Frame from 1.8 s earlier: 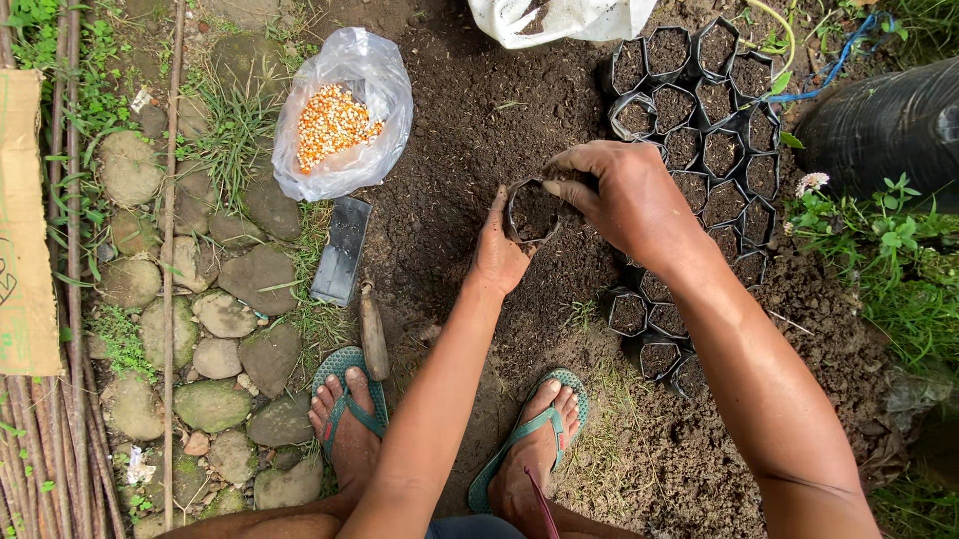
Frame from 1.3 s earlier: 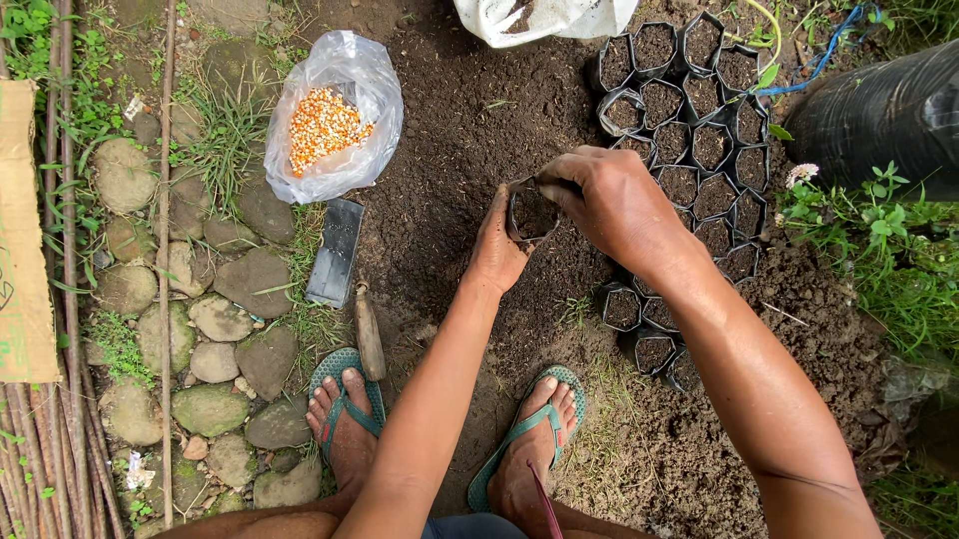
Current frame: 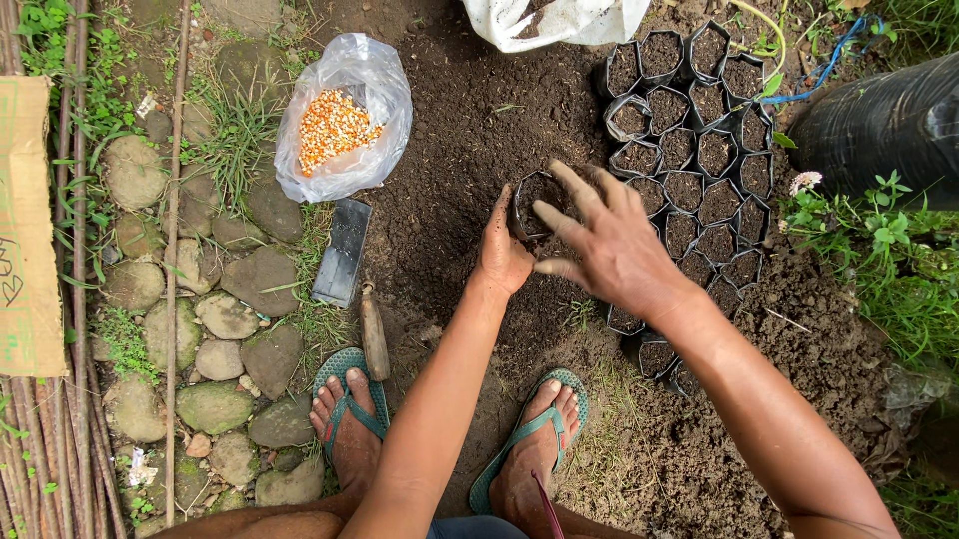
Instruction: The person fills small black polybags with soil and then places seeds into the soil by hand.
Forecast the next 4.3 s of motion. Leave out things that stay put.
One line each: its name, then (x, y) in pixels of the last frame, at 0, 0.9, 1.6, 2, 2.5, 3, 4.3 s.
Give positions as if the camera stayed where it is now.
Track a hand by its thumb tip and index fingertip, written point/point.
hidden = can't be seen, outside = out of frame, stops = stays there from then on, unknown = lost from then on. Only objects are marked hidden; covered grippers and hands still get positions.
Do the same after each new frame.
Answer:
small black polybag filled with soil: (536, 205) (534, 210) (524, 214) (465, 215) (488, 215) (504, 217) (601, 251)
left hand: (510, 184)/(533, 185) (506, 187)/(529, 182) (498, 191)/(511, 187) (436, 186)/(450, 182) (463, 191)/(480, 189) (481, 196)/(497, 195) (498, 197)/(523, 189)
right hand: (538, 272)/(531, 200) (535, 232)/(530, 174) (520, 247)/(498, 187) (508, 260)/(507, 233) (508, 198)/(508, 193) (512, 200)/(500, 194) (598, 278)/(591, 238)

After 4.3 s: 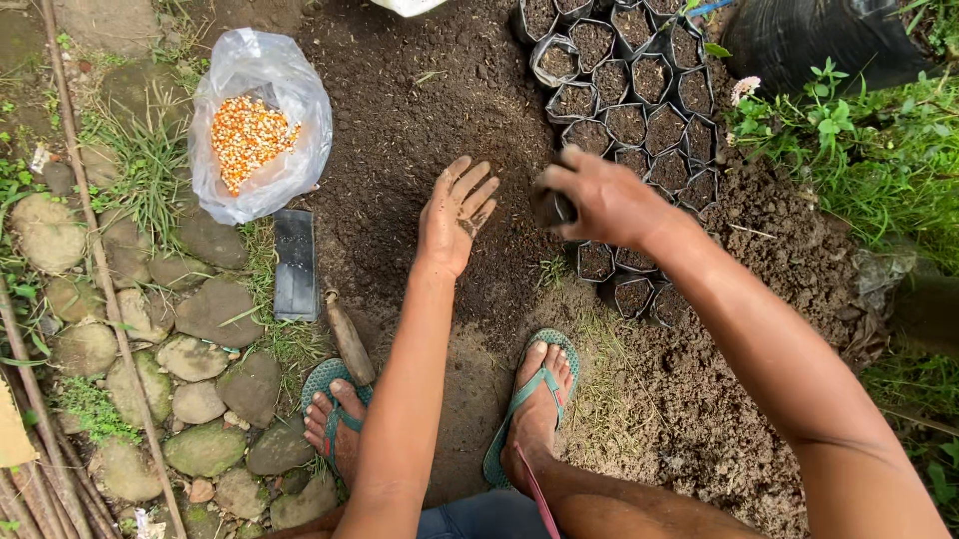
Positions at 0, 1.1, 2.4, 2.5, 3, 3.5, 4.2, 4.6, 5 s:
small black polybag filled with soil: (557, 205) (575, 230) stops
left hand: (443, 173)/(467, 158) (526, 228)/(526, 215) (366, 241)/(371, 247) (323, 253)/(317, 253) (314, 268)/(293, 271) (289, 271)/(287, 280) (295, 269)/(293, 276) (263, 269)/(278, 279) (279, 286)/(293, 297)
right hand: (560, 233)/(544, 194) (640, 117)/(654, 142) (328, 227)/(331, 209) (323, 230)/(321, 205) (314, 228)/(313, 209) (307, 276)/(299, 259) (314, 317)/(308, 291) (309, 292)/(318, 285) (305, 282)/(311, 274)

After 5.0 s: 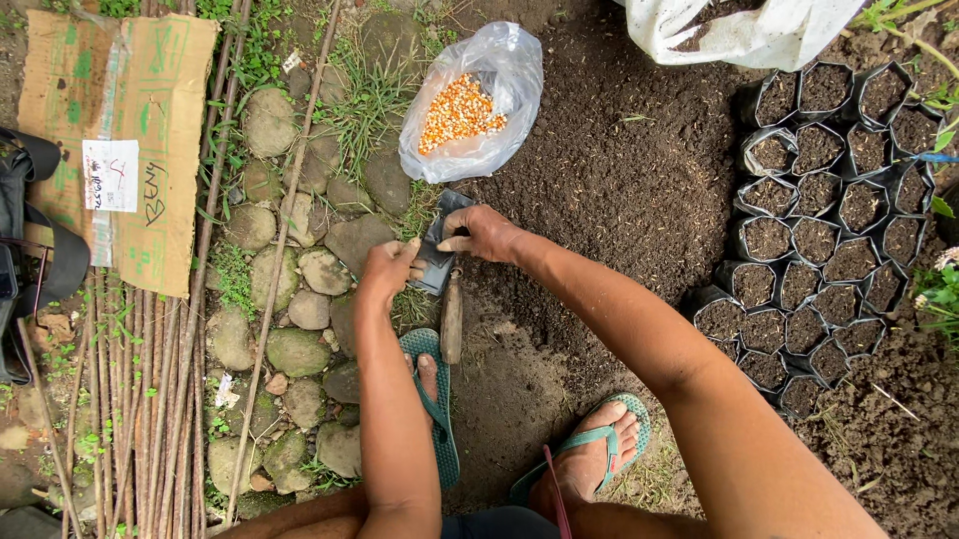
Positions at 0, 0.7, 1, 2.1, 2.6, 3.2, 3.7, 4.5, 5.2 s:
empty black polybag: (436, 247) (440, 244) (445, 227) (663, 236) (703, 245) (662, 268) (672, 276) (664, 275) (647, 285)
left hand: (414, 240)/(416, 254) (423, 250)/(414, 262) (420, 262)/(413, 275) (623, 191)/(610, 198) (652, 205)/(639, 212) (639, 207)/(631, 212) (622, 212)/(639, 218) (628, 211)/(642, 237) (648, 226)/(663, 251)
right hand: (438, 248)/(445, 243) (457, 218)/(457, 217) (469, 175)/(470, 180) (641, 179)/(655, 228) (679, 217)/(692, 176) (658, 239)/(656, 219) (679, 215)/(680, 223) (673, 241)/(674, 259) (651, 296)/(633, 272)

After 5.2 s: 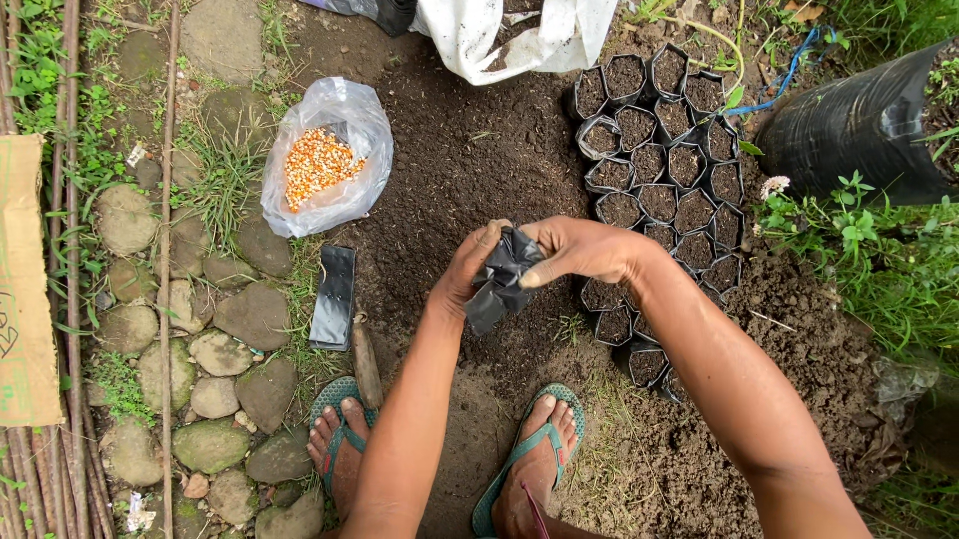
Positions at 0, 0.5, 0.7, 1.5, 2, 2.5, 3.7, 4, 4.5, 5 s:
empty black polybag: (502, 279) (505, 275) (508, 266) (499, 276) (502, 275) (515, 278) (506, 274) (513, 250) (501, 252) (513, 260)
left hand: (504, 226)/(528, 244) (496, 234)/(522, 232) (490, 229)/(519, 225) (501, 253)/(518, 233) (514, 252)/(528, 240) (504, 241)/(523, 237) (494, 232)/(489, 225) (498, 231)/(490, 226) (487, 230)/(472, 229) (500, 220)/(500, 244)
right hand: (515, 288)/(500, 270) (522, 275)/(509, 266) (517, 264)/(505, 261) (538, 288)/(516, 263) (531, 287)/(526, 264) (509, 272)/(508, 269) (531, 257)/(534, 251) (532, 221)/(536, 213) (530, 245)/(528, 235) (522, 233)/(532, 220)

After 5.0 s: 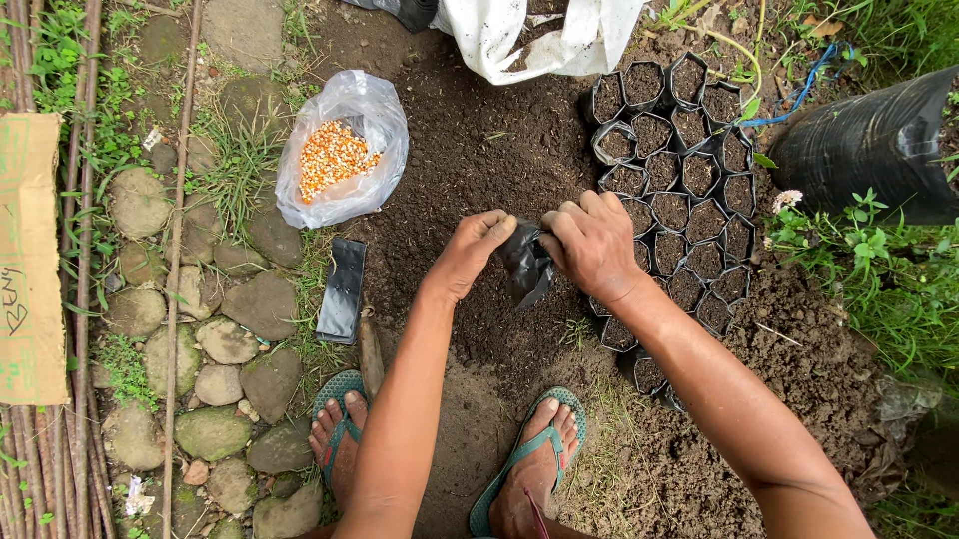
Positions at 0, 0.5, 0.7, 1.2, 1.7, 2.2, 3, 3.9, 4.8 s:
left hand: (515, 222)/(513, 245) (497, 219)/(517, 234) (511, 225)/(525, 240) (513, 214)/(510, 246) (508, 207)/(524, 231) (526, 222)/(522, 245) (508, 215)/(508, 230) (520, 217)/(519, 244) (534, 228)/(517, 258)
right hand: (537, 235)/(546, 223) (539, 235)/(544, 232) (532, 250)/(528, 227) (551, 235)/(547, 219) (533, 240)/(530, 223) (546, 228)/(544, 217) (551, 224)/(537, 207) (558, 231)/(559, 229) (541, 235)/(557, 246)

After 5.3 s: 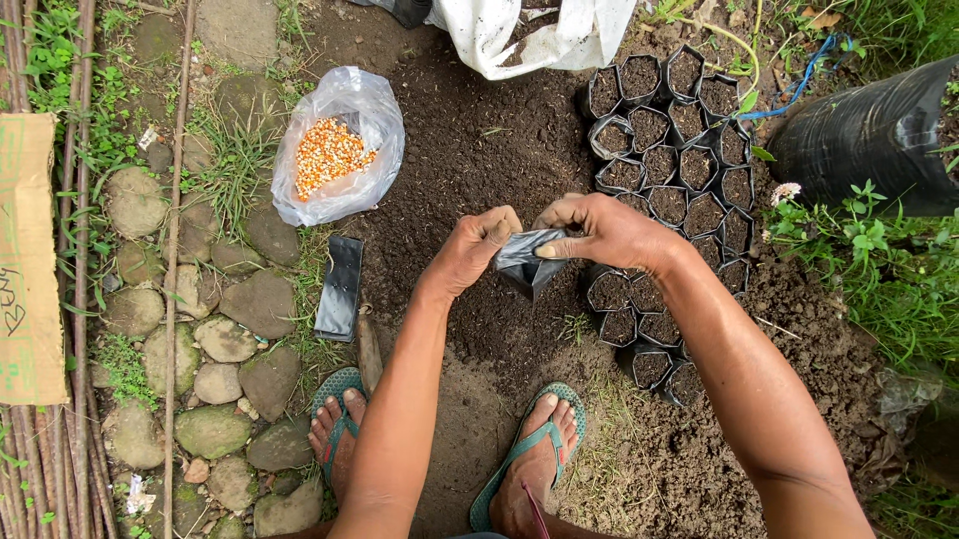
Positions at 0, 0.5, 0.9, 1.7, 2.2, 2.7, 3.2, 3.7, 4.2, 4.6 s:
empty black polybag: (529, 259) (530, 266) (537, 265) (534, 267) (534, 276) (536, 275) (527, 265) (528, 273) stops
left hand: (517, 224)/(511, 260) (519, 220)/(523, 242) (526, 222)/(521, 243) (509, 213)/(501, 245) (534, 233)/(524, 253) (540, 268)/(526, 268) (531, 258)/(513, 263) (538, 248)/(529, 258) (549, 254)/(520, 265) (536, 231)/(516, 256)
right hand: (540, 255)/(542, 241) (548, 246)/(562, 247) (537, 242)/(549, 238) (546, 243)/(565, 259) (533, 249)/(557, 266) (552, 253)/(553, 263) (543, 245)/(544, 241) (547, 269)/(545, 258) (538, 288)/(544, 279) (526, 276)/(534, 278)

